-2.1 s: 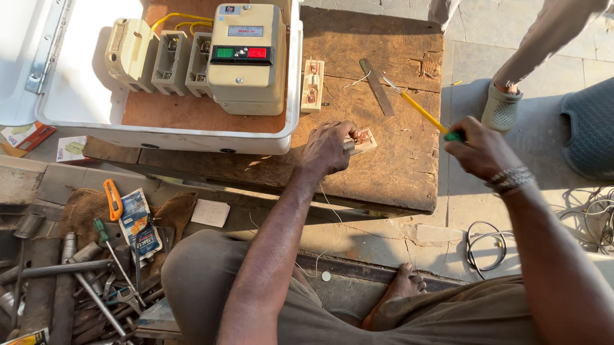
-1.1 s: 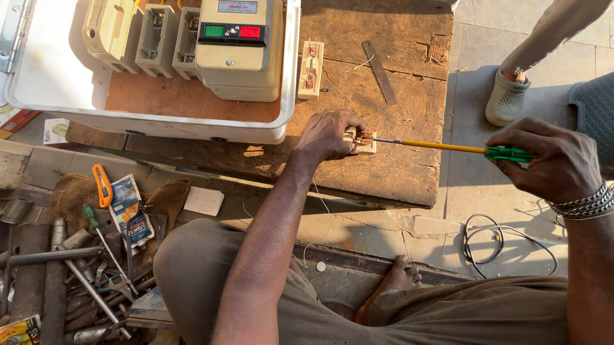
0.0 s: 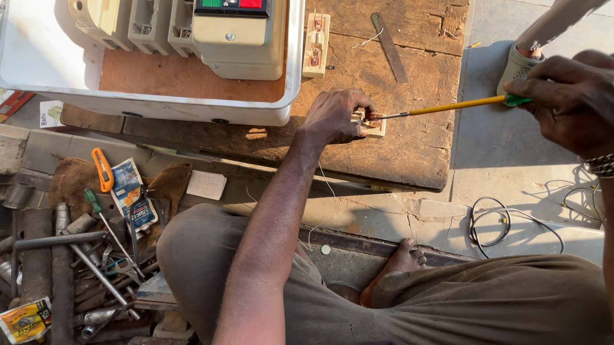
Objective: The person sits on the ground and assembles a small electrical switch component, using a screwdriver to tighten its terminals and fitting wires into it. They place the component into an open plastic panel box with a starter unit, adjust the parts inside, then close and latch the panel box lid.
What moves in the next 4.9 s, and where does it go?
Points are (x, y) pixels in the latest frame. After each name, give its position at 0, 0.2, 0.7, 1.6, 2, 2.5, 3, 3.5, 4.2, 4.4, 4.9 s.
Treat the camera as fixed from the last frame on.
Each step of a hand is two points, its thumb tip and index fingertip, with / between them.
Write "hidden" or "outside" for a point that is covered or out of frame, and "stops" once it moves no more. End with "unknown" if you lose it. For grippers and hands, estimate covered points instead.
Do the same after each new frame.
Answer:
yellow screwdriver with green handle: (470, 103) (465, 99) (460, 103) (452, 87) (454, 89) (453, 89) (455, 80) (450, 83) (457, 79) stops
porcelain fuse carrier with copper contacts: (366, 124) (366, 125) (362, 122) (360, 117) stops
left hand: (368, 138)/(369, 119) (365, 137)/(372, 121) (357, 129)/(364, 116) (358, 127)/(359, 111) (357, 128)/(359, 112) (355, 126)/(358, 111) (351, 124)/(358, 109) (365, 126)/(360, 110) (359, 125)/(358, 109) (360, 123)/(360, 109) (358, 118)/(359, 104)
right hand: (513, 105)/(510, 84) (511, 93)/(506, 75) (500, 110)/(510, 84) (495, 96)/(497, 65) (496, 90)/(502, 72) (494, 87)/(502, 69) (495, 82)/(504, 61) (486, 88)/(486, 64) (491, 71)/(500, 71) (490, 70)/(501, 71) (488, 80)/(502, 77)

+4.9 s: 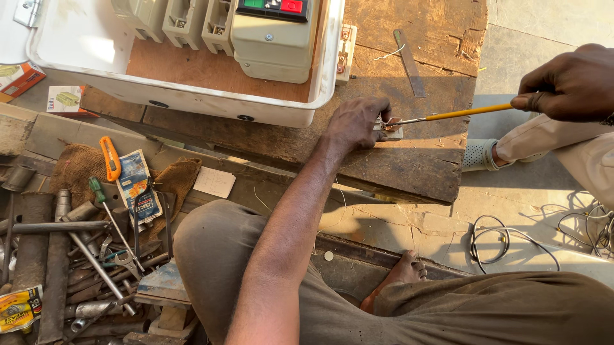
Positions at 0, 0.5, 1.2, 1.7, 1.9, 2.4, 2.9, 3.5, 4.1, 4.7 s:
yellow screwdriver with green handle: (491, 109) (492, 108) (492, 110) (488, 110) (519, 101) (421, 100) (418, 108) stops
porcelain fuse carrier with copper contacts: (384, 129) (384, 129) (383, 129) (383, 129) (384, 129) (378, 132) (365, 139) (377, 152) stops
long thin fuse wire: (342, 196) (342, 196) (342, 196) (342, 196) (342, 196) (342, 196) (326, 194) (306, 185) (383, 108) (468, 108)
left hand: (381, 134)/(383, 120) (384, 139)/(382, 120) (387, 141)/(382, 122) (377, 135)/(385, 124) (378, 136)/(387, 116) (358, 126)/(376, 120) (377, 148)/(356, 118) (385, 166)/(377, 140) (392, 169)/(381, 130) (392, 160)/(379, 137)
right hand: (517, 111)/(530, 109) (518, 111)/(533, 110) (517, 113)/(531, 113) (517, 113)/(531, 112) (540, 100)/(547, 106) (424, 135)/(436, 107) (374, 166)/(373, 148) (418, 138)/(437, 125) (492, 108)/(540, 107) (396, 163)/(398, 132)

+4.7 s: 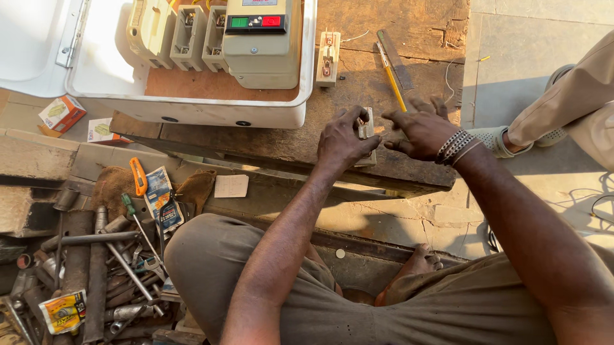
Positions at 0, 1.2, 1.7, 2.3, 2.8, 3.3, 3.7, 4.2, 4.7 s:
yellow screwdriver with green handle: (399, 99) (399, 99) (399, 99) (399, 99) (399, 99) (399, 99) (399, 99) (399, 99) (423, 96)
porcelain fuse carrier with copper contacts: (366, 135) (360, 129) (362, 123) (353, 123) (361, 118) (360, 116) (359, 121) (365, 113) (356, 113)
long thin fuse wire: (448, 81) (449, 57) (445, 60) (485, 98) (455, 65) (445, 69) (405, 49) (386, 58) (386, 58)
left hand: (378, 141)/(364, 121) (359, 115)/(353, 113) (382, 140)/(357, 116) (368, 132)/(350, 119) (362, 130)/(352, 110) (362, 129)/(354, 110) (363, 129)/(351, 109) (358, 125)/(358, 102) (360, 122)/(354, 104)
right hand: (385, 145)/(384, 115) (375, 117)/(378, 112) (372, 115)/(373, 112) (370, 117)/(364, 111) (381, 121)/(374, 116) (377, 124)/(371, 119) (359, 85)/(363, 94) (371, 48)/(373, 29) (448, 116)/(455, 112)

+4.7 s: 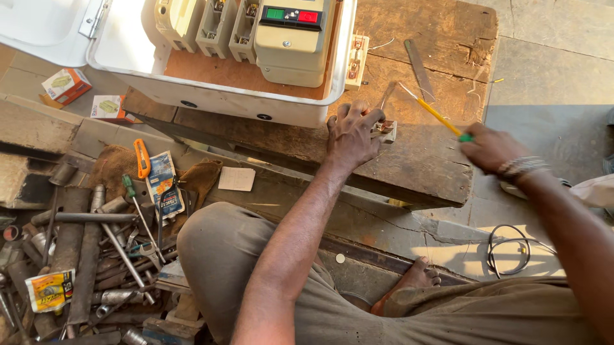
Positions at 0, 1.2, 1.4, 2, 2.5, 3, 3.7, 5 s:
yellow screwdriver with green handle: (443, 121) (470, 140) (471, 139) (469, 136) (466, 135) (468, 122) (468, 122) (467, 130)
left hand: (383, 139)/(379, 121) (369, 128)/(377, 124) (371, 126)/(378, 123) (373, 124)/(379, 123) (371, 120)/(376, 120) (366, 117)/(378, 115) (371, 121)/(377, 121) (369, 122)/(376, 120)
right hand: (466, 143)/(471, 140) (507, 155)/(495, 138) (509, 152)/(496, 137) (506, 150)/(494, 137) (499, 158)/(519, 134) (496, 137)/(518, 119) (498, 131)/(530, 125) (495, 145)/(515, 125)

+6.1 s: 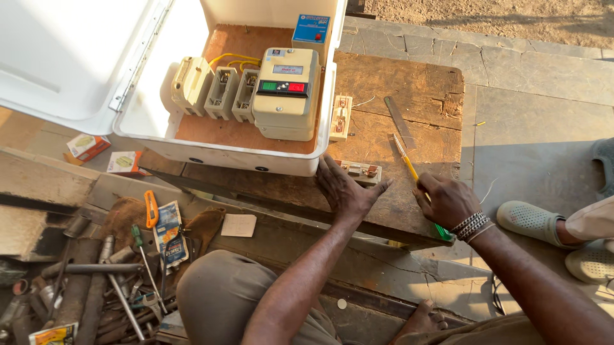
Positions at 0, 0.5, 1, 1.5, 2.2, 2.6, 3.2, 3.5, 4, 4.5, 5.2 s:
porcelain fuse carrier with copper contacts: (358, 172) (378, 173) (375, 182) (389, 174) (387, 197) (408, 195) (206, 48) (218, 66) (218, 69) (216, 75) (217, 78)
long thin fuse wire: (489, 190) (489, 190) (489, 190) (400, 252) (398, 276) (419, 238) (353, 248) (352, 257) (356, 262) (353, 273) (347, 253)
left hand: (387, 179)/(326, 154) (402, 198)/(367, 134) (355, 148)/(380, 160) (383, 139)/(387, 147) (393, 162)/(396, 162) (402, 167)/(404, 152) (214, 40)/(193, 20) (227, 63)/(216, 45) (226, 64)/(215, 49) (222, 63)/(214, 56) (223, 79)/(208, 60)
right hand: (416, 192)/(423, 185) (390, 200)/(388, 161) (400, 206)/(398, 177) (406, 210)/(409, 207) (406, 204)/(408, 206) (440, 170)/(435, 174) (366, 194)/(369, 194) (365, 193)/(369, 194) (365, 196)/(369, 196) (364, 198)/(368, 197) (370, 197)/(371, 195)

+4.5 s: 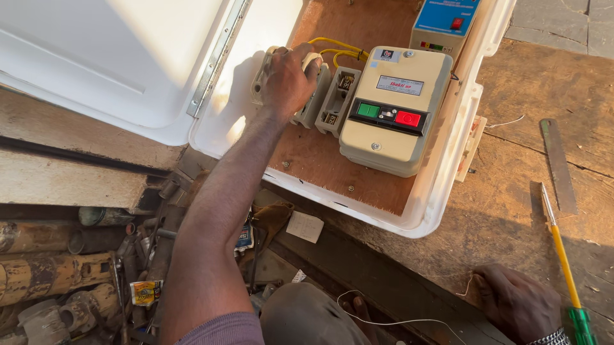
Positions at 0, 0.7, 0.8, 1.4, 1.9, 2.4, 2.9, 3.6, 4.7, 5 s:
porcelain fuse carrier with copper contacts: (307, 77) (307, 92) (303, 91) (308, 88) (314, 98) (308, 93) (303, 99) stops
porcelain fuse carrier with copper contacts: (471, 149) (471, 149) (471, 149) (471, 149) (471, 149) (471, 149) (480, 190) (493, 257) (500, 302) (500, 302)
long thin fuse wire: (427, 320) outside outside outside (445, 328) (454, 322) outside outside outside outside
left hand: (316, 64)/(308, 52) (314, 97)/(299, 69) (290, 125)/(284, 102) (298, 119)/(320, 77) (350, 66)/(339, 18) (349, 31)/outside (607, 198)/outside (501, 306)/(522, 243) (514, 271)/(519, 272) (517, 310)/(517, 307)
right hand: (473, 274)/(479, 272) (483, 276)/(484, 269) (483, 274)/(483, 268) (482, 271)/(483, 267) (478, 277)/(483, 273) (479, 280)/(482, 274) (482, 273)/(483, 269) (542, 260)/(527, 262) (492, 315)/(470, 302) (557, 319)/(545, 288)

